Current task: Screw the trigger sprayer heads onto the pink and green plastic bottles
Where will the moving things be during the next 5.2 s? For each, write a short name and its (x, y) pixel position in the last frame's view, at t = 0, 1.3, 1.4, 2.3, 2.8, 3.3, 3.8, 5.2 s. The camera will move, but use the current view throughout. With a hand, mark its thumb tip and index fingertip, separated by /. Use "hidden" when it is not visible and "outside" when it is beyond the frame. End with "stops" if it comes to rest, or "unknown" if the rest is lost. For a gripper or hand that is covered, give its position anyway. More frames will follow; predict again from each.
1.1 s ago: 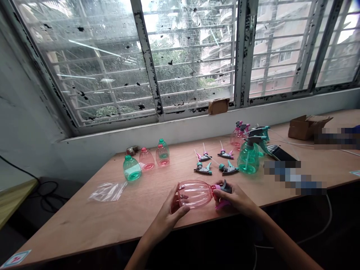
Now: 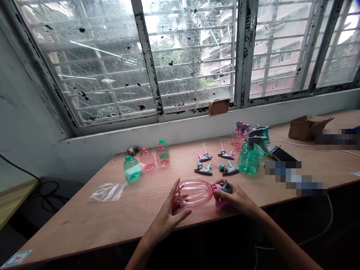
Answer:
right hand: (214, 191)/(214, 188) (215, 191)/(214, 189) (214, 191)/(214, 189) (215, 189)/(215, 187) (215, 189)/(215, 187) (215, 192)/(215, 188) (214, 194)/(214, 190) (214, 194)/(215, 196)

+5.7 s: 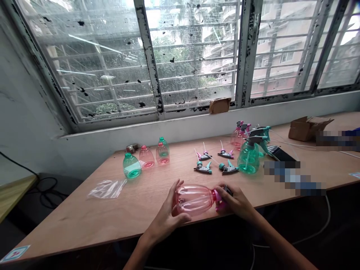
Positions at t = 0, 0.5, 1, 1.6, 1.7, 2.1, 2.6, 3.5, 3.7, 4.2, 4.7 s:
pink plastic bottle: (195, 200) (186, 213) (179, 200) (274, 181) (276, 180) (259, 164) (256, 161) stops
pink and grey trigger sprayer head: (224, 195) (223, 210) (212, 178) (285, 155) (292, 156) (271, 142) (266, 139) stops
green plastic bottle: (132, 167) (132, 167) (132, 167) (132, 167) (132, 167) (135, 166) (179, 190) (172, 184) (172, 187) (181, 191) (191, 192)
teal and grey trigger sprayer head: (203, 170) (203, 170) (203, 170) (203, 170) (203, 170) (203, 170) (203, 170) (219, 178) (233, 174) (224, 184) (222, 189)
green spray bottle with trigger head: (249, 156) (249, 156) (249, 156) (249, 156) (249, 156) (240, 155) (236, 154) stops
left hand: (191, 215)/(182, 180) (181, 207)/(180, 193) (160, 196)/(172, 186) (157, 175)/(140, 166) (151, 169)/(131, 162) (147, 165)/(131, 161) (188, 199)/(171, 179) (176, 192)/(163, 179) (167, 189)/(163, 181) (171, 191)/(168, 180) (186, 198)/(178, 176)
right hand: (217, 188)/(216, 198) (216, 200)/(214, 212) (245, 203)/(211, 193) (267, 179)/(280, 168) (270, 177)/(283, 167) (255, 161)/(268, 153) (236, 172)/(237, 159) (222, 180)/(218, 173) (238, 169)/(234, 171) (223, 175)/(219, 180) (215, 187)/(211, 182)

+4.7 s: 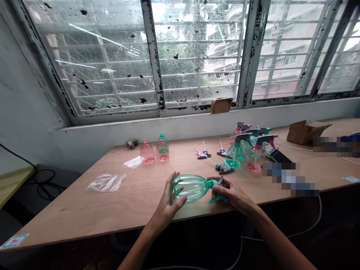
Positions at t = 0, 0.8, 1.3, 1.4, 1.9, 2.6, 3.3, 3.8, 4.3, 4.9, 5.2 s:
left hand: (185, 194)/(178, 173) (192, 202)/(177, 172) (190, 199)/(176, 172) (189, 196)/(178, 174) (190, 198)/(180, 175) (191, 202)/(176, 171) (189, 200)/(181, 175) (191, 204)/(180, 173) (191, 202)/(181, 174) (189, 197)/(177, 174) (191, 202)/(179, 173)
right hand: (213, 185)/(209, 180) (211, 190)/(211, 184) (211, 192)/(211, 186) (211, 192)/(211, 186) (211, 192)/(211, 186) stops

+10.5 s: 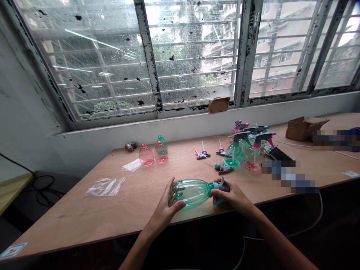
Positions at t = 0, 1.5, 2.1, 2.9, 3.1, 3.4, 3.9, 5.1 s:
green plastic bottle: (192, 193) (192, 187) (192, 188) (193, 188) (193, 188) (193, 188) (189, 197) (199, 199)
teal and grey trigger sprayer head: (222, 189) (221, 189) (221, 188) (222, 189) (221, 189) (222, 189) (221, 195) (213, 165)
left hand: (188, 202)/(178, 176) (187, 202)/(177, 174) (185, 199)/(177, 176) (186, 202)/(175, 174) (186, 201)/(177, 175) (186, 202)/(177, 174) (180, 202)/(178, 179) (203, 222)/(185, 189)
right hand: (211, 190)/(211, 185) (210, 190)/(212, 190) (210, 191)/(211, 188) (211, 191)/(211, 189) (210, 191)/(211, 189) (211, 190)/(212, 187) (208, 202)/(208, 193) (223, 244)/(210, 185)

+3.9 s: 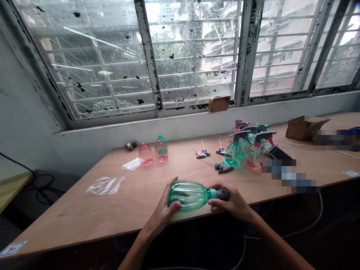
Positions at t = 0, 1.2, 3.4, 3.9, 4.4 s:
green plastic bottle: (189, 196) (199, 198) (245, 164) stops
teal and grey trigger sprayer head: (221, 194) (213, 165) (256, 145) stops
left hand: (180, 201)/(178, 178) (203, 221)/(185, 188) unknown
right hand: (208, 201)/(208, 192) (223, 243)/(210, 184) (286, 176)/(290, 170) (257, 178)/(261, 166) (212, 185)/(209, 167)

